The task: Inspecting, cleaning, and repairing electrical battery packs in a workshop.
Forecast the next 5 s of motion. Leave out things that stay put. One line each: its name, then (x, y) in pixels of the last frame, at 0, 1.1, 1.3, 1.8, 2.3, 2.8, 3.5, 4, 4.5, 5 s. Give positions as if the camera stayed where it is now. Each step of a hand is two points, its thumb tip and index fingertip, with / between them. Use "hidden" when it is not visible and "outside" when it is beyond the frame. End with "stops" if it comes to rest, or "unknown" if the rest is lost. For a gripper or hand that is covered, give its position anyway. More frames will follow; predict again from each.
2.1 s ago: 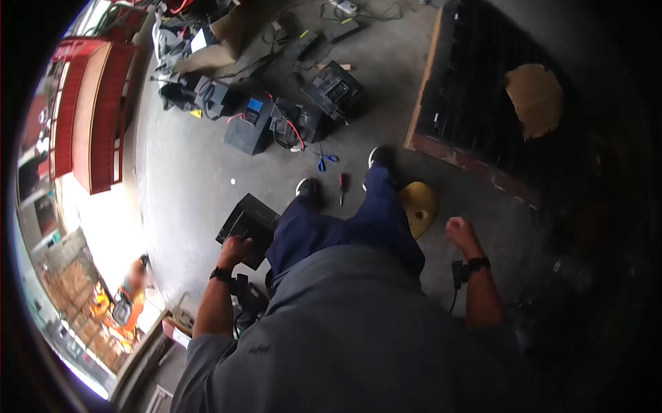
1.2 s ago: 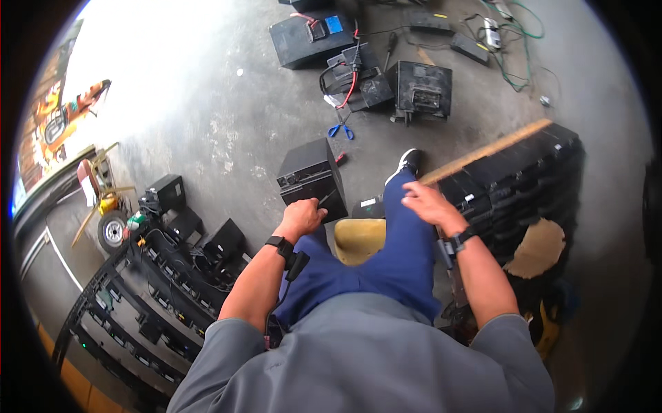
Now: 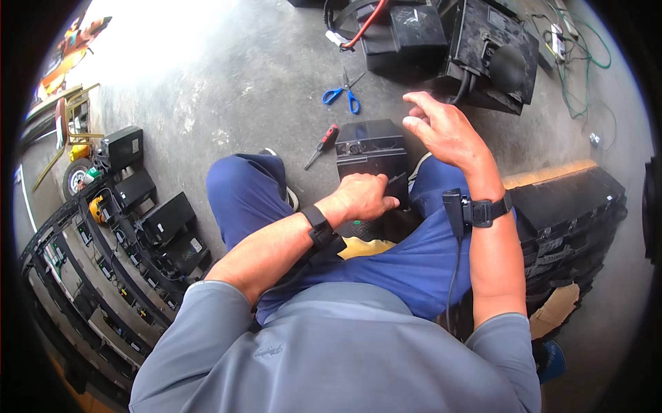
small black battery pack: (371, 160) (361, 188) stops
folding eyeglasses: hidden hidden hidden hidden hidden hidden hidden (356, 311) (361, 283) (347, 285)
left hand: (395, 204)/(376, 190) (311, 214)/(305, 198) (309, 262)/(302, 243) (298, 263)/(275, 239) (232, 291)/(218, 280) unknown
right hand: (410, 120)/(409, 101) (433, 151)/(433, 131) (445, 231)/(448, 212) (432, 287)/(431, 276) outside unknown

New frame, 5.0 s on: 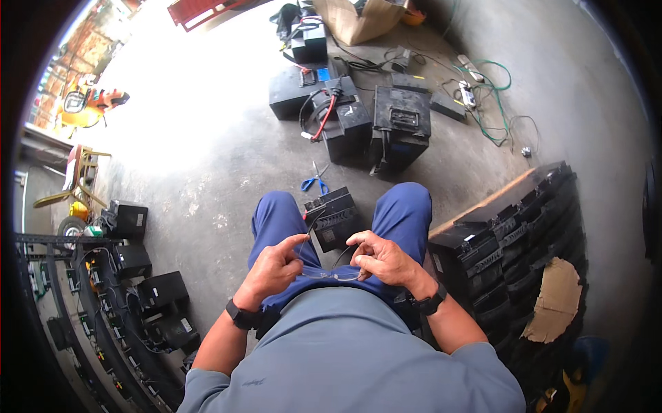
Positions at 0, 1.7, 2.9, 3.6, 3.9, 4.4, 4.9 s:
folding eyeglasses: (331, 275) (337, 272) (330, 275) (330, 266) (338, 263) (343, 270) (346, 266)
left hand: (297, 265)/(306, 239) (307, 263)/(314, 237) (314, 265)/(324, 248) (304, 252)/(312, 242) (303, 250)/(310, 239) (316, 257)/(324, 250) (322, 255)/(324, 254)
right hand: (358, 257)/(350, 242) (358, 246)/(345, 217) (343, 258)/(325, 250) (348, 249)/(337, 246) (360, 232)/(343, 231) (360, 222)/(343, 231) (339, 232)/(326, 231)

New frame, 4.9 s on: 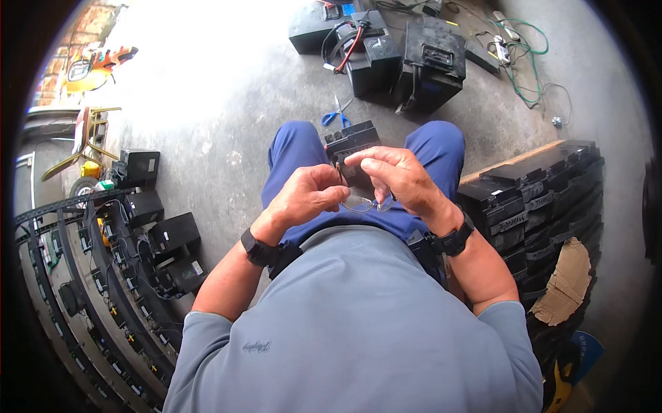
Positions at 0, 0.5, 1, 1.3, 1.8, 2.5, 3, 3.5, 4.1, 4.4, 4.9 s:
folding eyeglasses: (368, 202) (358, 198) (365, 196) (366, 197) (359, 200) (348, 189) (360, 200) (373, 178) (369, 174) (367, 178) (359, 188)
left hand: (342, 189)/(344, 189) (338, 181)/(345, 180) (340, 178)/(348, 177) (340, 179)/(348, 178) (332, 179)/(337, 180) (320, 163)/(324, 165) (336, 175)/(342, 170) (348, 193)/(359, 183) (351, 209)/(361, 191) (347, 202)/(355, 186) (346, 200)/(346, 179)
right hand: (364, 163)/(348, 161) (363, 172)/(344, 155) (374, 172)/(351, 155) (377, 169)/(355, 157) (383, 187)/(367, 174) (381, 213)/(371, 188) (368, 195)/(359, 174) (372, 161)/(368, 141) (375, 142)/(366, 132) (372, 148)/(360, 141) (369, 179)/(356, 159)

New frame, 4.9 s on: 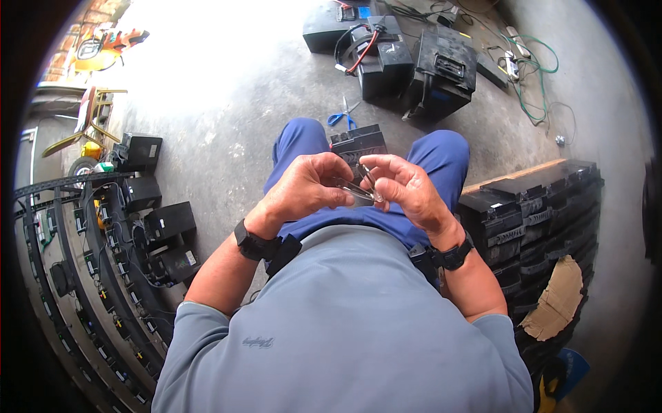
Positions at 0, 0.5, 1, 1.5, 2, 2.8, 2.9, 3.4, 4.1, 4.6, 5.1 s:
folding eyeglasses: (365, 190) (361, 177) (363, 171) (360, 176) (354, 174) (352, 179) (352, 179) (354, 173) (400, 135) (401, 143) (402, 140)
left hand: (350, 201)/(352, 180) (344, 180)/(345, 158) (338, 171)/(342, 161) (330, 166)/(334, 160) (333, 169)/(339, 163) (336, 172)/(340, 164) (337, 171)/(340, 164) (339, 164)/(346, 157) (268, 254)/(270, 253) (287, 249)/(283, 236) (295, 239)/(289, 218)
right hand: (376, 182)/(363, 161) (371, 194)/(363, 161) (373, 184)/(366, 154) (373, 172)/(366, 148) (364, 185)/(356, 155) (360, 196)/(348, 163) (359, 197)/(348, 164) (358, 187)/(348, 163) (400, 144)/(394, 140) stops

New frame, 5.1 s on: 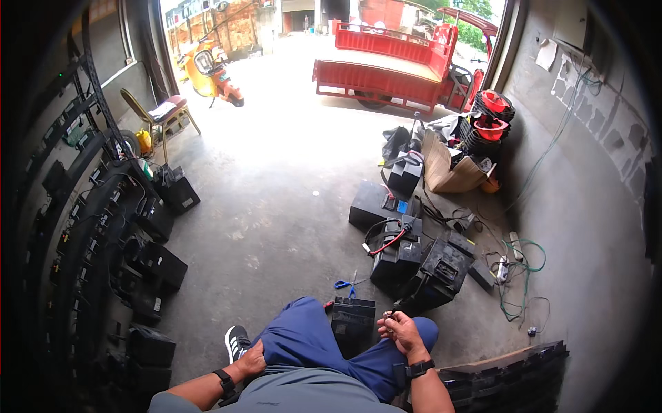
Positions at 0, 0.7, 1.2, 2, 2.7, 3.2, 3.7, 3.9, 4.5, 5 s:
folding eyeglasses: (390, 317) (390, 318) (395, 317) (393, 314) (392, 318) (385, 336) (377, 331) (367, 337) (370, 339) (354, 337)
dark gray glasses case: hidden hidden hidden hidden (245, 321) (364, 325) (354, 327) (347, 327) (345, 331) (344, 342)
left hand: (273, 353)/(275, 336) (264, 351)/(268, 342) (266, 343)/(262, 340) (266, 348)/(264, 344) (225, 320)/(227, 312) (340, 329)/(346, 322) (342, 330)/(347, 318) (337, 313)/(342, 312) (338, 318)/(341, 322) (346, 323)/(341, 335)
right hand: (386, 320)/(385, 317) (385, 322)/(385, 319) (392, 320)/(392, 316) (392, 317)/(390, 313) (387, 316)/(387, 312) (381, 324)/(371, 317) (363, 336)/(364, 318) (355, 341)/(361, 321) (360, 342)/(364, 332) (350, 339)/(353, 330)

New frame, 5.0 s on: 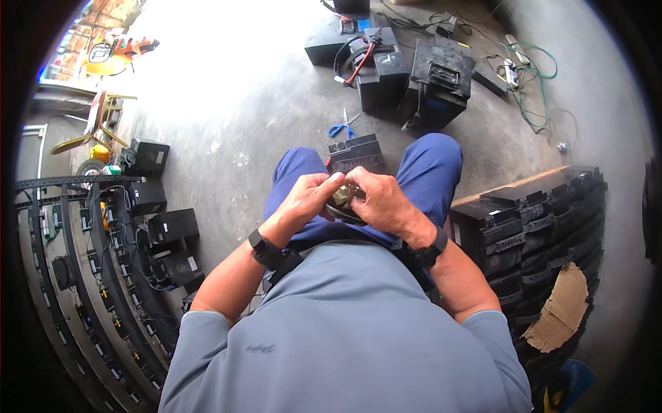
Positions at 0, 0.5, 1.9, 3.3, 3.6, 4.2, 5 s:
folding eyeglasses: (357, 191) (402, 141) (375, 168) (366, 165) (366, 170) (366, 165) (358, 150)
dark gray glasses case: (343, 204) (333, 163) (345, 179) stops
pale yellow lens cloth: (343, 194) (380, 152) (353, 175) (340, 164) (345, 166) (348, 168) (343, 158)
left hand: (340, 177)/(343, 194) (326, 172)/(331, 160) (347, 177)/(343, 178) (326, 165)/(333, 164) (332, 164)/(339, 163) (339, 166)/(344, 160) (354, 169)/(351, 145)
right hand: (353, 196)/(351, 182) (386, 149)/(387, 140) (358, 177)/(362, 165) (367, 161)/(367, 152) (368, 166)/(365, 158) (365, 162)/(367, 153) (354, 148)/(361, 141)

